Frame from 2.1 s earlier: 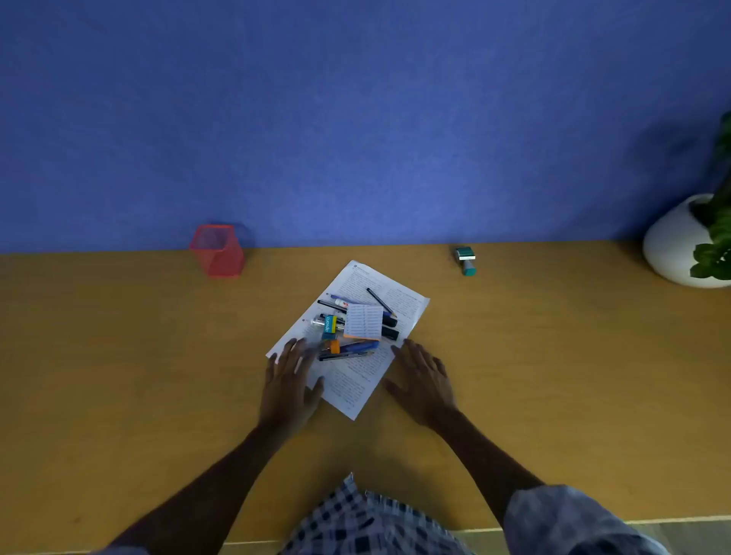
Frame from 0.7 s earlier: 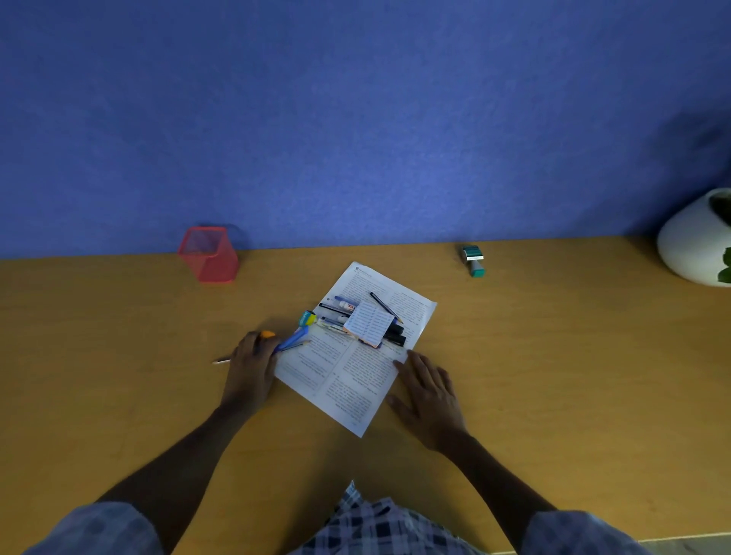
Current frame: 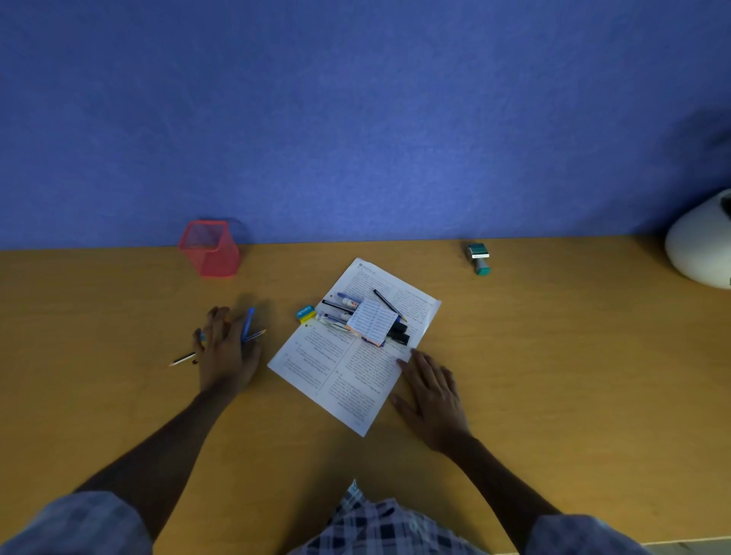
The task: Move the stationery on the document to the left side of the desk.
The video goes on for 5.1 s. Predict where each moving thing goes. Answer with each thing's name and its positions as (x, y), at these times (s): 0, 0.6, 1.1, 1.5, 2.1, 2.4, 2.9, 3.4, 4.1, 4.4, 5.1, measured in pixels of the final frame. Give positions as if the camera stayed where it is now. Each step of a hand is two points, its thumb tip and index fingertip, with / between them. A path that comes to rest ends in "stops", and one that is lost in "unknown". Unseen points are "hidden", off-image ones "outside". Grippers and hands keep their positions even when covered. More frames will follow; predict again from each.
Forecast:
small lined notepad with orange back: (372, 320) (372, 320) (372, 320) (372, 320) (379, 333) (373, 343) (322, 339) (279, 332) (244, 331) (230, 325) (223, 339)
clear tube with orange cap: (246, 329) (225, 324) stops
white marker with black cap: (397, 327) (397, 327) (397, 327) (397, 327) (395, 329) (393, 330) (340, 320) (285, 309) (250, 310) (249, 311) (246, 315)
white marker with black cap: (396, 336) (396, 336) (396, 336) (396, 336) (395, 340) (392, 337) (342, 327) (294, 314) (261, 314) (267, 312) (265, 318)
light blue pen: (247, 326) (244, 339) (244, 339) (244, 339) (244, 339) (244, 339) (244, 339) (204, 355) (206, 354) (213, 359) (213, 359)
white marker with blue cap: (348, 300) (348, 300) (348, 300) (348, 300) (348, 300) (323, 308) (275, 323) hidden hidden hidden (256, 359)
yellow eraser in teal sleeve: (306, 315) (302, 311) (278, 320) (257, 328) (257, 328) (257, 328) (257, 328) (218, 343) hidden hidden hidden
black striped pencil: (389, 304) (389, 304) (389, 304) (389, 304) (389, 304) (389, 304) (389, 304) (389, 304) (389, 304) (389, 304) (402, 318)
left hand: (255, 344)/(245, 318) (299, 330)/(311, 317) (262, 336)/(264, 321) (361, 342)/(364, 301) (384, 346)/(385, 319) (356, 352)/(380, 324) (303, 361)/(322, 322) (279, 343)/(277, 307) (250, 348)/(237, 316) (278, 331)/(247, 305) (383, 317)/(402, 302)

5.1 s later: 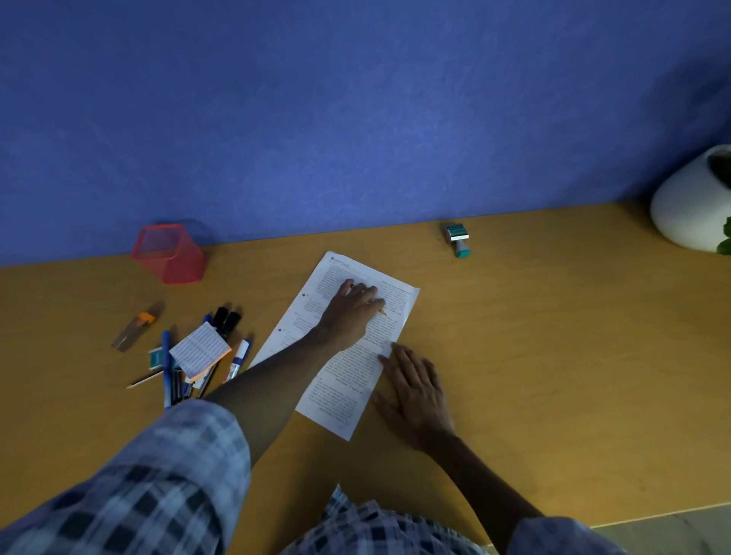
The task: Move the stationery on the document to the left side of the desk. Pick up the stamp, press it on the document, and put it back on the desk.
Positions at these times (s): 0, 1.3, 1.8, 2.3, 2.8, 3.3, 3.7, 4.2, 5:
printed paper document: (340, 352) (340, 352) (340, 352) (340, 352) (335, 351) (344, 342) (351, 342) stops
small lined notepad with orange back: (200, 350) (200, 350) (200, 350) (185, 341) (180, 354) stops
clear tube with orange cap: (136, 330) (136, 330) (154, 327) (169, 324) (160, 333) stops
black striped pencil: (380, 310) hidden (233, 348) stops
left hand: (360, 311)/(380, 294) (232, 346)/(232, 325) unknown

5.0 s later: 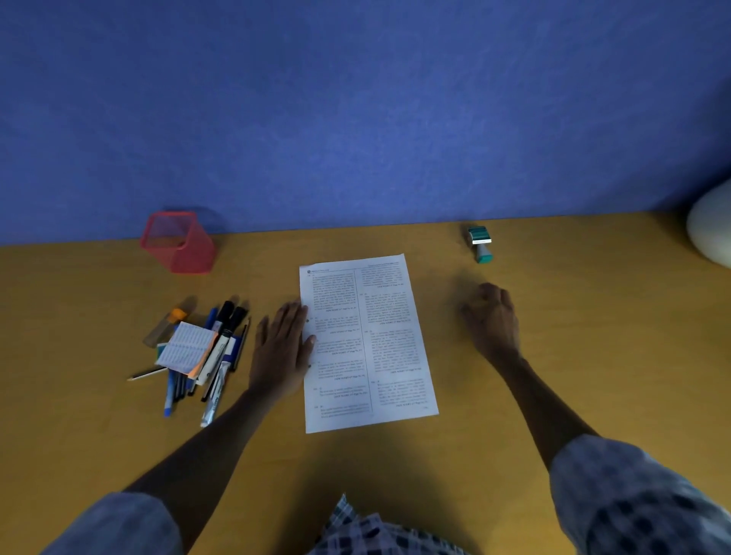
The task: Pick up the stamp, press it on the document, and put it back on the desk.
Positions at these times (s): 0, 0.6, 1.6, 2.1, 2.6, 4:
teal and grey stamp: (481, 244) (480, 239) (532, 269) (491, 309) (425, 400) (407, 415)
right hand: (463, 308)/(481, 289) (483, 246)/(493, 251) (508, 271)/(506, 271) (508, 307)/(487, 312) (428, 394)/(433, 394) (411, 412)/(416, 419)

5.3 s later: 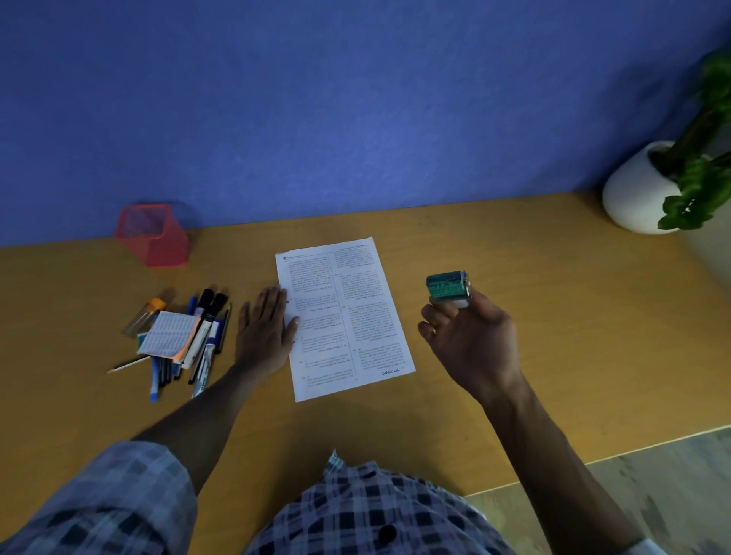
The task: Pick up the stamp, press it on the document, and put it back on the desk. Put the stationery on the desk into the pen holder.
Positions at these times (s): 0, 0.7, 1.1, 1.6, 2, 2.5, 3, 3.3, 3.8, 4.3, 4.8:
teal and grey stamp: (449, 288) (436, 261) (448, 245) (447, 225) stops
small lined notepad with orange back: (169, 335) (169, 335) (169, 335) (169, 335) (169, 335) (169, 335) (169, 335) (169, 335) (169, 335) (120, 352) (120, 341)
left hand: (296, 317)/(282, 290) (296, 317)/(282, 291) (296, 318)/(281, 291) (295, 318)/(281, 291) (295, 317)/(282, 290) (294, 317)/(281, 290) (293, 315)/(281, 289) (292, 313)/(280, 290) (257, 314)/(245, 297) (193, 314)/(185, 306) (199, 308)/(198, 297)
right hand: (455, 285)/(442, 288) (461, 268)/(438, 262) (446, 255)/(457, 250) (444, 234)/(453, 230) (441, 235)/(452, 229) (449, 230)/(464, 230) (376, 324)/(381, 288) (376, 320)/(381, 287) (354, 297)/(362, 275) (266, 312)/(271, 295) (217, 297)/(226, 294)

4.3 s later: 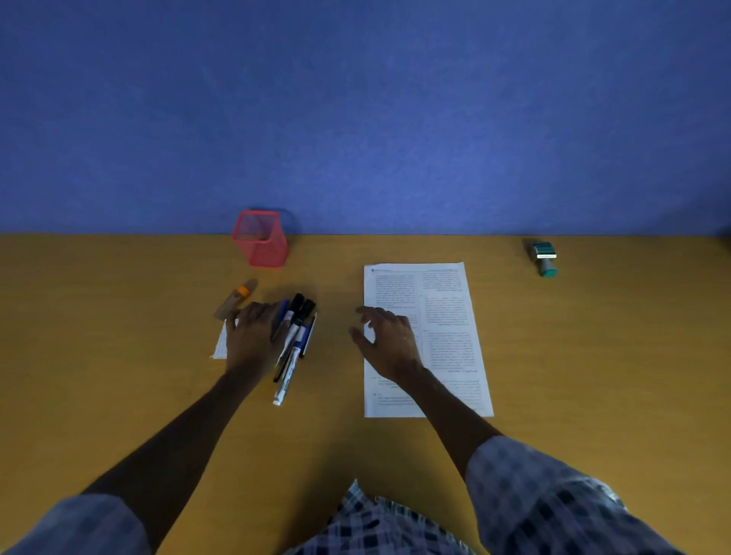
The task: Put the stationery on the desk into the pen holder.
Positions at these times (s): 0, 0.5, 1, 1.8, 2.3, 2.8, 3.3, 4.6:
clear tube with orange cap: (233, 301) (233, 301) (233, 301) (233, 301) (233, 301) (233, 301) (233, 301) (226, 204)
white marker with black cap: (292, 310) (295, 306) (283, 325) (246, 254) (237, 210) (249, 236) (245, 230) (245, 230)
white marker with black cap: (295, 328) (290, 333) (290, 328) (278, 254) (244, 209) (241, 227) (219, 225) (219, 225)
light blue pen: (243, 374) (243, 374) (243, 374) (243, 374) (243, 374) (243, 374) (243, 374) (259, 208)
left hand: (286, 318)/(279, 309) (290, 312)/(290, 301) (297, 301)/(292, 301) (246, 237)/(243, 217) (235, 200)/(224, 188) (249, 222)/(240, 216) (223, 280)/(209, 271) (229, 205)/(220, 192)
right hand: (352, 327)/(357, 310) (308, 305)/(315, 302) (304, 296)/(309, 301) (312, 240)/(313, 234) (281, 208)/(282, 204) (264, 223)/(271, 221) (270, 293)/(272, 290) (268, 183)/(276, 182)

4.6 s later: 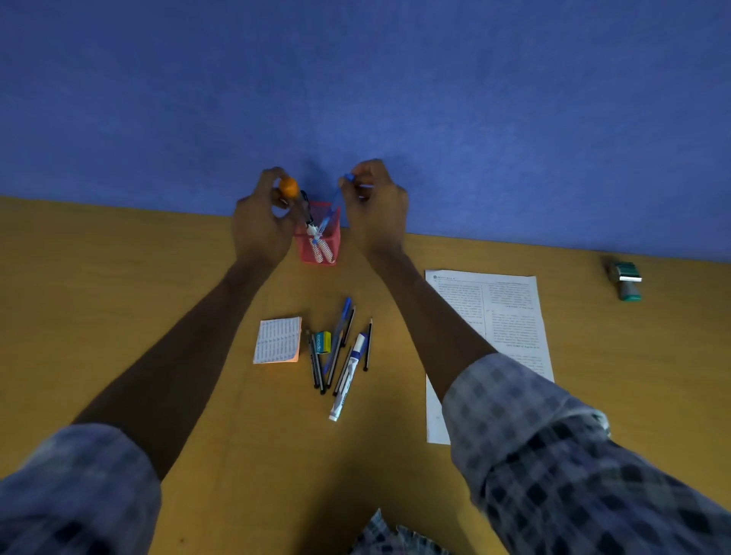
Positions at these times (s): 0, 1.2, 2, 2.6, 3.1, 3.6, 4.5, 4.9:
small lined notepad with orange back: (278, 340) (278, 340) (292, 323) (278, 267) (313, 190) (322, 210) stops
clear tube with orange cap: (292, 196) (305, 236) (305, 236) (305, 236) hidden hidden hidden hidden
light blue pen: (336, 206) (329, 231) (329, 231) (329, 231) hidden hidden hidden hidden
clear pen with blue cap: (339, 331) (339, 331) (341, 340) (345, 290) (354, 184) (341, 201) (344, 202) (336, 209)
left hand: (300, 199)/(291, 182) (306, 279)/(291, 275) (298, 318)/(286, 318) (263, 236)/(260, 234) (304, 164)/(303, 156) (318, 198)/(320, 177) (307, 208)/(311, 201) (308, 214)/(308, 205)
right hand: (350, 178)/(358, 177) (343, 294)/(357, 290) (338, 313)/(348, 305) (339, 259)/(350, 261) (362, 172)/(367, 169) (343, 197)/(349, 194) (343, 202)/(345, 203) (341, 209)/(339, 210)

